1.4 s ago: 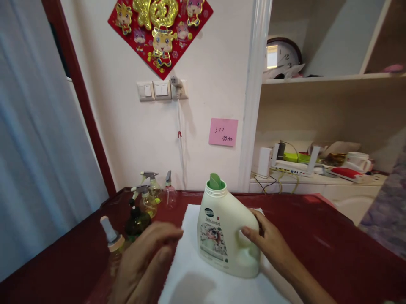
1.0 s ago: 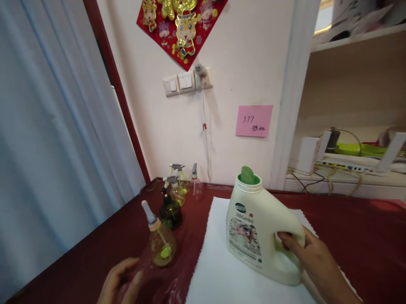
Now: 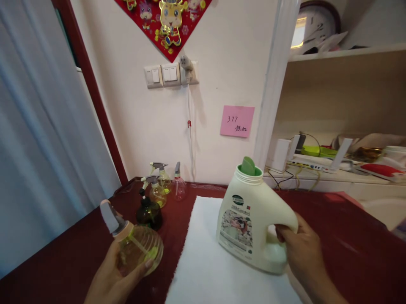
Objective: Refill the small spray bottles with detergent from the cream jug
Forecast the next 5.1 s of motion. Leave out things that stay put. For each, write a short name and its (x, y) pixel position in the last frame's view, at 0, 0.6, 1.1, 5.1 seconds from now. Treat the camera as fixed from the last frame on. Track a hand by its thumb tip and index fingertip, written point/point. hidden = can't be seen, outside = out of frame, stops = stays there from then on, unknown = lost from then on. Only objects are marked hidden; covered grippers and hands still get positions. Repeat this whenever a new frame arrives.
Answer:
cream detergent jug: (254, 223) (284, 227) (285, 225) (279, 223)
yellow ribbed spray bottle: (141, 251) (201, 239) (200, 241) hidden
gray and pink spray head: (114, 220) (189, 211) (194, 211) hidden
left hand: (153, 250)/(136, 227) (208, 251)/(198, 223) (208, 251)/(197, 224) unknown
right hand: (275, 222)/(275, 216) (304, 227)/(309, 222) unknown

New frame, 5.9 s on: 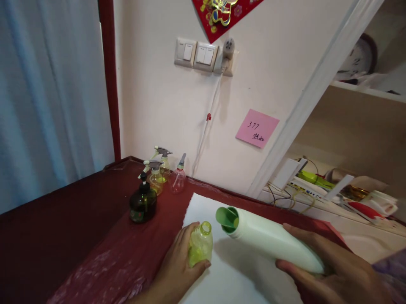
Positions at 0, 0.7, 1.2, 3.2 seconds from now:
cream detergent jug: (279, 242) (294, 247) (294, 244) (292, 238)

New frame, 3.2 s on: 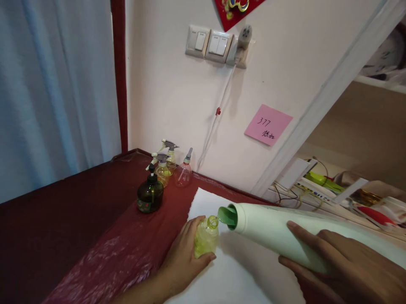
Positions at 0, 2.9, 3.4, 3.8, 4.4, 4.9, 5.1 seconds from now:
cream detergent jug: (304, 236) hidden hidden hidden (317, 236) stops

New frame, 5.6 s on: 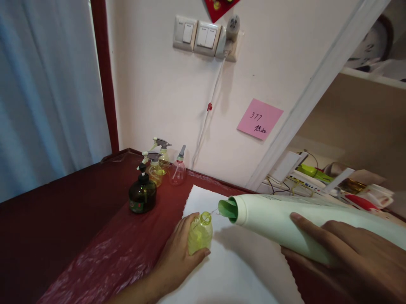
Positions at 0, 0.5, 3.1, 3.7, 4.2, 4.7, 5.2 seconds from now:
cream detergent jug: (307, 225) (307, 224) (254, 200) stops
yellow ribbed spray bottle: (200, 234) (200, 234) (196, 232) (189, 225) (190, 226) (199, 232) (200, 235)
gray and pink spray head: hidden hidden hidden outside outside (370, 200) (255, 170)
left hand: (203, 249)/(197, 216) (203, 248)/(197, 216) (201, 236)/(193, 211) (195, 232)/(186, 206) (198, 234)/(189, 207) (203, 242)/(196, 214) (205, 248)/(197, 216)
right hand: (300, 253)/(291, 216) (301, 255)/(292, 216) (278, 196)/(280, 193) (334, 248)/(323, 233) outside (311, 218)/(304, 205) (239, 187)/(237, 183)

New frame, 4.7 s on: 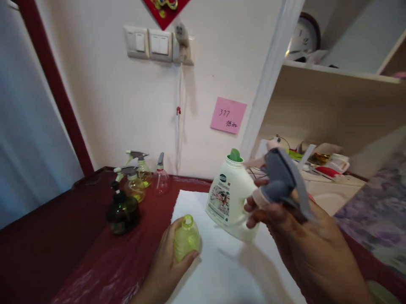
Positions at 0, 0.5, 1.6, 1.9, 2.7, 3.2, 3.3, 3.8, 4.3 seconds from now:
yellow ribbed spray bottle: (187, 239) (188, 242) (184, 245) (179, 244) (192, 239) stops
gray and pink spray head: (281, 180) (204, 172) (186, 212) (187, 210) (183, 206) (181, 210) stops
left hand: (191, 247)/(182, 221) (193, 253)/(183, 223) (191, 253)/(184, 222) (187, 252)/(181, 217) (192, 217)/(181, 209) (189, 221)/(179, 207) (190, 220)/(176, 206) (191, 222)/(185, 213) (191, 221)/(188, 217)
right hand: (260, 203)/(257, 192) (203, 187)/(203, 184) (184, 226)/(182, 222) (183, 226)/(184, 219) (186, 237)/(188, 213) (184, 207)/(185, 207) stops

